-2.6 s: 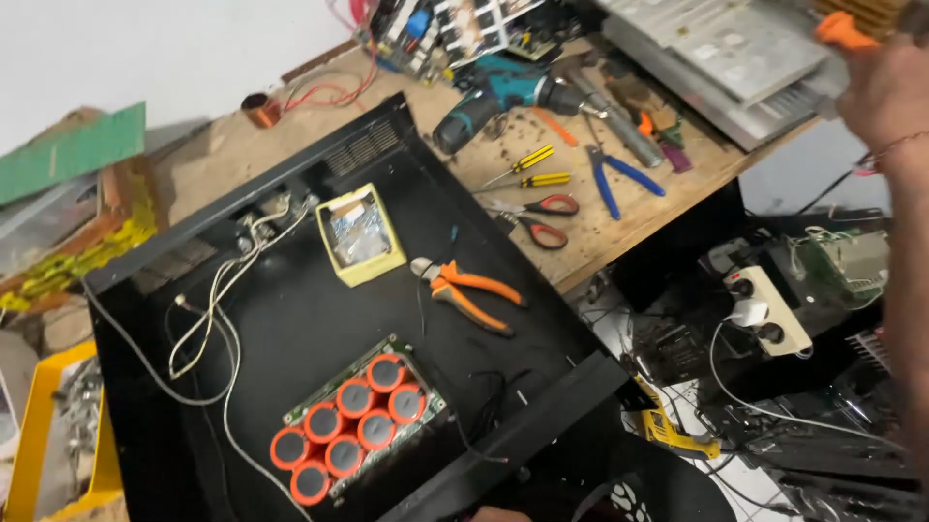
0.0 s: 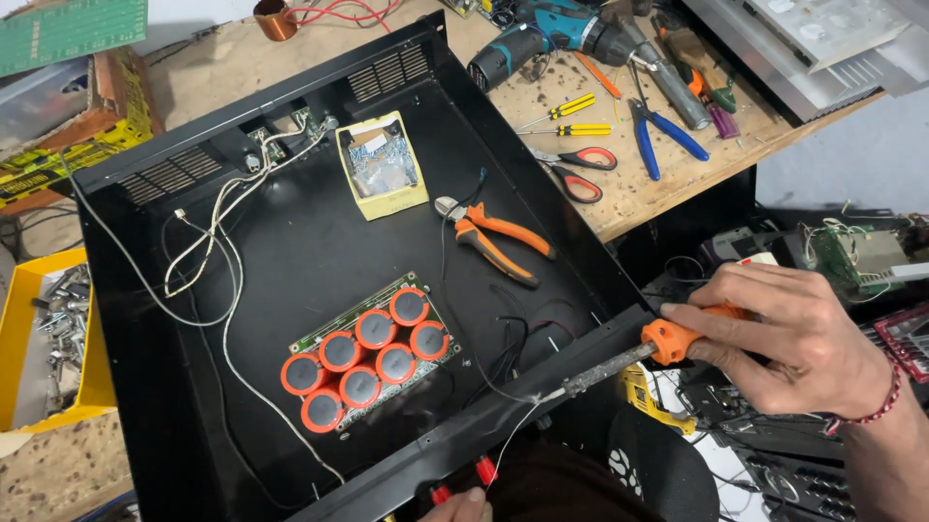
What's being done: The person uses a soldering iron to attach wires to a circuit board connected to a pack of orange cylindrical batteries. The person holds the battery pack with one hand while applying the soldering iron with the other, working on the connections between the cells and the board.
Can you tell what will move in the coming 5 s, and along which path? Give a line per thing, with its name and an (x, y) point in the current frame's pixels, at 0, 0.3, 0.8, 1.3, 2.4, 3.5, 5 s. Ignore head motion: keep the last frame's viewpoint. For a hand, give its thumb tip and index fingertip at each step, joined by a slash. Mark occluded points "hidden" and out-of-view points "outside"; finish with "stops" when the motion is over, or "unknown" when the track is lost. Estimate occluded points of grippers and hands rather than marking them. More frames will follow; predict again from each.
orange-handled soldering iron: (662, 342) (662, 343) (659, 342) (656, 345) (648, 348) (647, 347) (670, 287)
right hand: (694, 334)/(668, 313) (692, 337)/(668, 311) (689, 336)/(667, 312) (687, 340)/(663, 316) (677, 345)/(654, 318) (675, 346)/(650, 317) (694, 281)/(692, 262)

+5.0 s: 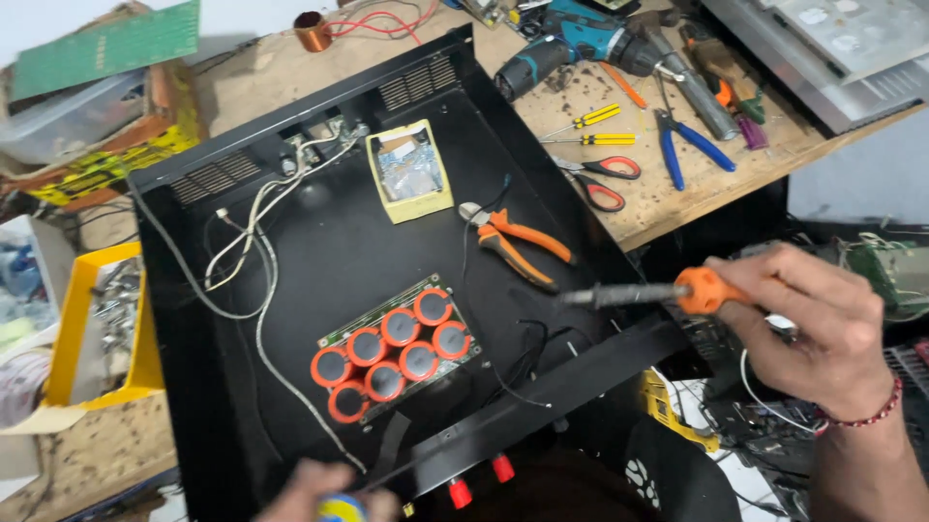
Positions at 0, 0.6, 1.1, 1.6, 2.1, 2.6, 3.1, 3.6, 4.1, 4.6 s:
orange-handled soldering iron: (694, 291) (666, 271) (655, 263) (651, 259) (653, 258) (636, 257) (633, 258) (625, 266) (632, 273) (616, 274)
orange cylindrical cell pack on circuit board: (395, 354) (402, 350) (402, 342) (378, 306) (399, 323) (424, 345) (398, 378) (410, 377) (408, 376) (399, 345)
blue spool of solder wire: (341, 510) (356, 387) (361, 360) (320, 281) (322, 292) (341, 335) (308, 346) (316, 342) (315, 339) (308, 329)
left hand: (387, 496)/(361, 470) (392, 390)/(380, 341) (374, 390)/(376, 319) (343, 333)/(349, 261) (348, 327)/(369, 293) (367, 370)/(374, 294) (324, 381)/(361, 347) (339, 379)/(328, 369) (331, 376)/(369, 333) (332, 357)/(358, 315)
right hand: (719, 285)/(716, 267) (686, 274)/(689, 243) (676, 268)/(676, 236) (670, 263)/(672, 232) (675, 260)/(671, 232) (658, 257)/(654, 237) (653, 261)/(652, 237) (642, 264)/(642, 246) (653, 275)/(646, 253) (637, 279)/(632, 252)

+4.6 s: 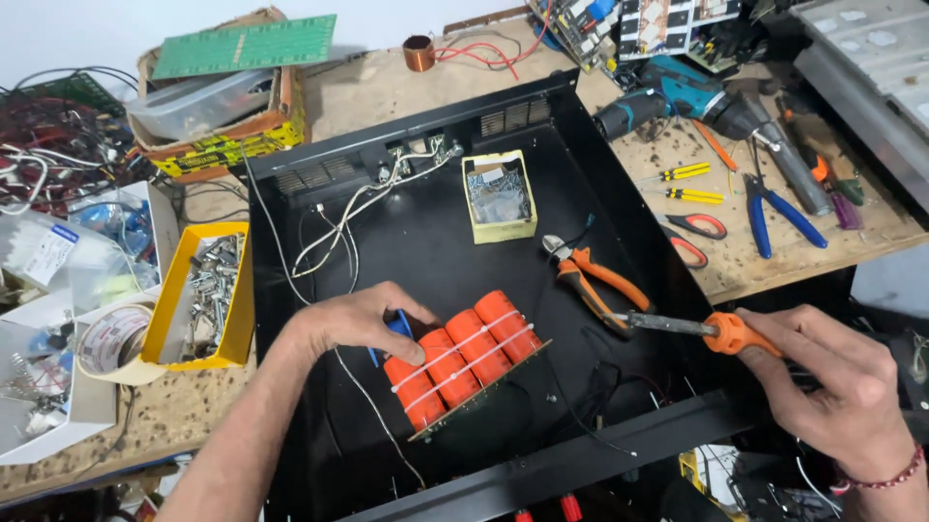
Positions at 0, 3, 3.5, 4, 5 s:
orange-handled soldering iron: (720, 332) hidden hidden (682, 318) (658, 337)
orange cylindrical cell pack on circuit board: (463, 360) (348, 427) (355, 445) (355, 451) (378, 438)
blue spool of solder wire: (395, 331) (276, 397) (309, 422) (325, 434) (321, 473)
left hand: (418, 362)/(437, 325) (299, 435)/(331, 383) (299, 447)/(347, 402) (316, 470)/(311, 438) (330, 499)/(335, 403)

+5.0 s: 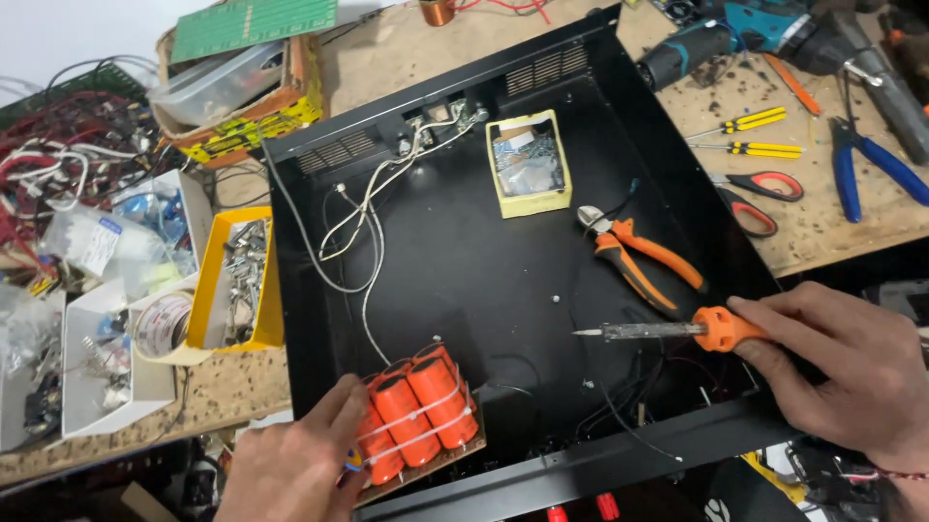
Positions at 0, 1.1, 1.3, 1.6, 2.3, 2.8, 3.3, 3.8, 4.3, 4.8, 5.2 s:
orange-handled soldering iron: (710, 329) (722, 316) (724, 312) (721, 317) (711, 321) (711, 318) (720, 312) (708, 325) (660, 314) (690, 309) (688, 301)
orange cylindrical cell pack on circuit board: (406, 426) (404, 424) (389, 432) (392, 442) (381, 425) (379, 423) (379, 407) (369, 409) (400, 394) (423, 420) (477, 397)
blue spool of solder wire: (353, 461) (365, 456) (354, 409) (351, 382) (356, 386) (361, 396) (363, 415) (362, 480) (368, 418) (369, 365) (417, 349)
left hand: (363, 485)/(363, 392) (375, 478)/(360, 414) (376, 456)/(394, 355) (362, 454)/(393, 379) (363, 444)/(352, 398) (368, 433)/(364, 395) (370, 437)/(368, 391) (385, 463)/(375, 406) (374, 443)/(378, 348) (396, 441)/(403, 385) (452, 399)/(434, 375)
right hand: (740, 340)/(736, 301) (755, 329)/(742, 284) (756, 326)/(745, 281) (754, 331)/(743, 286) (741, 333)/(731, 289) (745, 332)/(733, 289) (752, 327)/(740, 283) (750, 334)/(724, 285) (693, 326)/(682, 289) (718, 321)/(714, 285) (720, 314)/(717, 278)

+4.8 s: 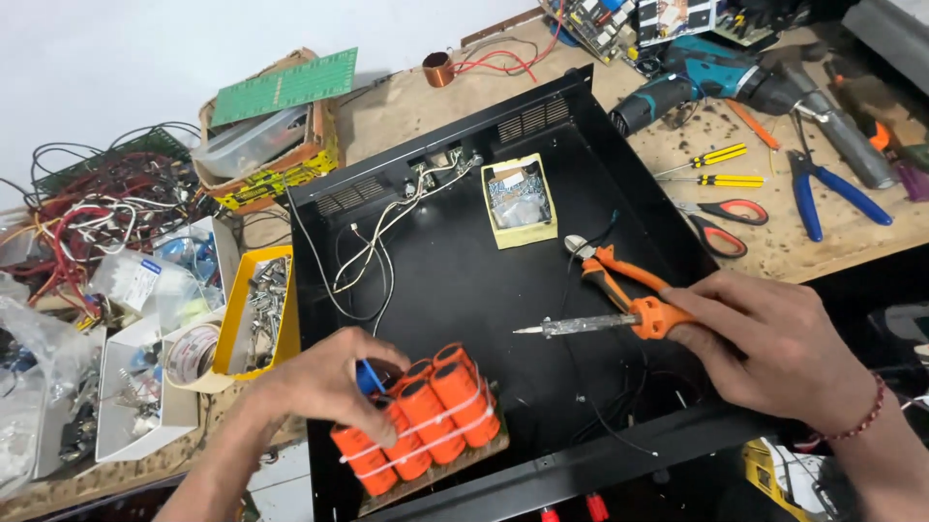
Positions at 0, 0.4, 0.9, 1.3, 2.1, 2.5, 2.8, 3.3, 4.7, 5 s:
orange-handled soldering iron: (647, 318) (645, 311) (664, 297) (693, 270) (673, 245) (658, 238) (641, 227) (560, 240) (615, 242) (606, 243)
orange cylindrical cell pack on circuit board: (418, 426) (466, 403) (459, 437) (480, 329) (465, 261) (469, 254) (457, 244) (457, 244) (463, 252) (464, 253)
blue spool of solder wire: (370, 377) (412, 361) (412, 370) (420, 363) (445, 268) (443, 272) (460, 304) (504, 305) stops
left hand: (392, 444)/(401, 397) (443, 405)/(428, 386) (428, 428)/(445, 402) (460, 354)/(455, 324) (475, 279)/(442, 267) (480, 282)/(441, 254) (502, 287)/(470, 274) (539, 294)/(512, 270) (499, 315)/(494, 287) (498, 311)/(494, 287)
right hand: (671, 327)/(665, 295) (673, 321)/(667, 289) (690, 307)/(687, 278) (722, 290)/(720, 273) (699, 269)/(704, 241) (683, 253)/(688, 228) (648, 262)/(671, 257) (545, 289)/(552, 301) (641, 248)/(629, 233) (632, 248)/(620, 234)

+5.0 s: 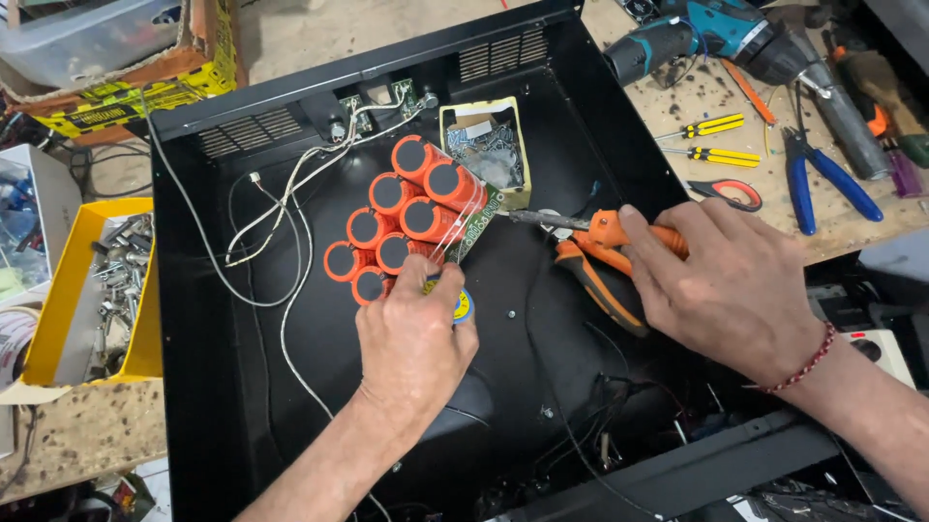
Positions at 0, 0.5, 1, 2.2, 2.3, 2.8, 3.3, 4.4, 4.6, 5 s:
orange-handled soldering iron: (602, 228) (599, 237) (591, 243) stops
blue spool of solder wire: (457, 306) (456, 305) (455, 303) (456, 303) (456, 303) (462, 301) (465, 301) (469, 292) stops
left hand: (453, 304)/(449, 273) (455, 309)/(452, 272) (455, 309)/(453, 271) (456, 305)/(456, 269) (455, 305)/(457, 270) (459, 304)/(461, 268) (458, 302)/(461, 268) (459, 294)/(464, 263) stops
right hand: (634, 237)/(624, 217) (640, 255)/(624, 226) (656, 259)/(628, 237) (647, 270)/(627, 238) (645, 270)/(627, 239) (643, 269)/(626, 239) (635, 270)/(632, 239) (630, 268)/(628, 238) (637, 268)/(629, 237) (628, 271)/(627, 241)

